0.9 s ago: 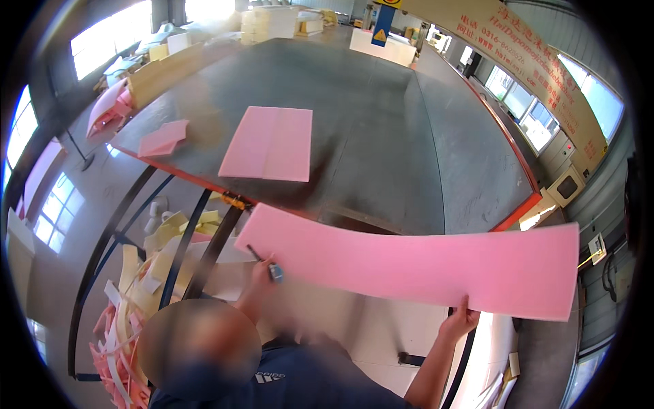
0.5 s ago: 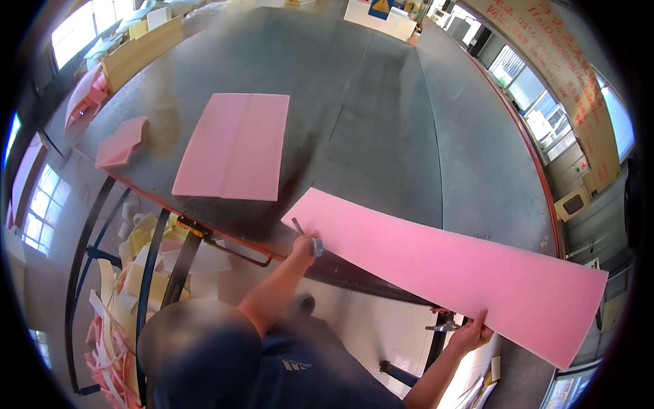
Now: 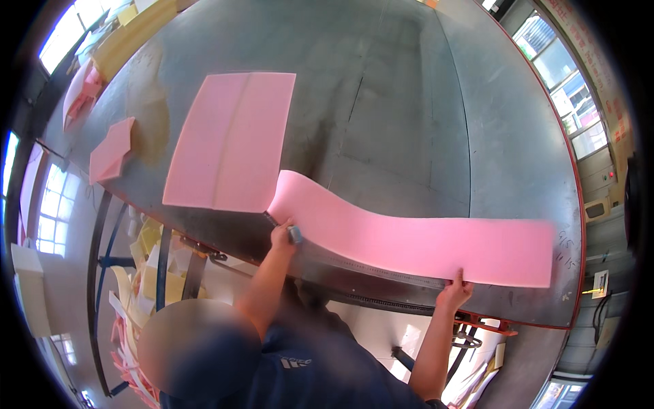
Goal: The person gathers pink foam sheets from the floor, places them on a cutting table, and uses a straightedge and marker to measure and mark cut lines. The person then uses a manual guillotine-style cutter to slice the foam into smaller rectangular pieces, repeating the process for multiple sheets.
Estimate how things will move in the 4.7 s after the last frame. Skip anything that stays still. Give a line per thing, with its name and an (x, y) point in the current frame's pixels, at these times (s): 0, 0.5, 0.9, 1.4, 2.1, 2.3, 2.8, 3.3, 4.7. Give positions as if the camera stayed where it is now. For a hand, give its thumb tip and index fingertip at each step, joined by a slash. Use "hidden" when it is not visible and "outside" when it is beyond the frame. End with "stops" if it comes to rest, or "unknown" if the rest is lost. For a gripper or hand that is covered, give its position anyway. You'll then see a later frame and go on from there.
long pink foam strip: (409, 245) (391, 242) (370, 240) (360, 229) (363, 234) (362, 236) (367, 237) (348, 235) (364, 234)
black marker pen: (273, 220) (263, 219) (248, 215) (281, 219) (224, 199) (217, 197) (217, 201) (213, 208) (217, 198)
small blue tape measure: (295, 234) (293, 247) (263, 235) (280, 250) (228, 228) (220, 226) (219, 230) (223, 238) (218, 226)
left hand: (291, 219)/(290, 222) (290, 223)/(284, 222) (266, 215)/(266, 218) (286, 232)/(287, 226) (236, 211)/(231, 205) (228, 208)/(226, 206) (229, 214)/(228, 205) (222, 219)/(220, 216) (227, 210)/(226, 207)
right hand: (461, 269)/(466, 266) (454, 279)/(458, 277) (408, 267)/(405, 269) (425, 268)/(422, 268) (410, 268)/(406, 270) (408, 271)/(403, 273) (409, 270)/(404, 271) (415, 272)/(409, 280) (401, 266)/(397, 268)

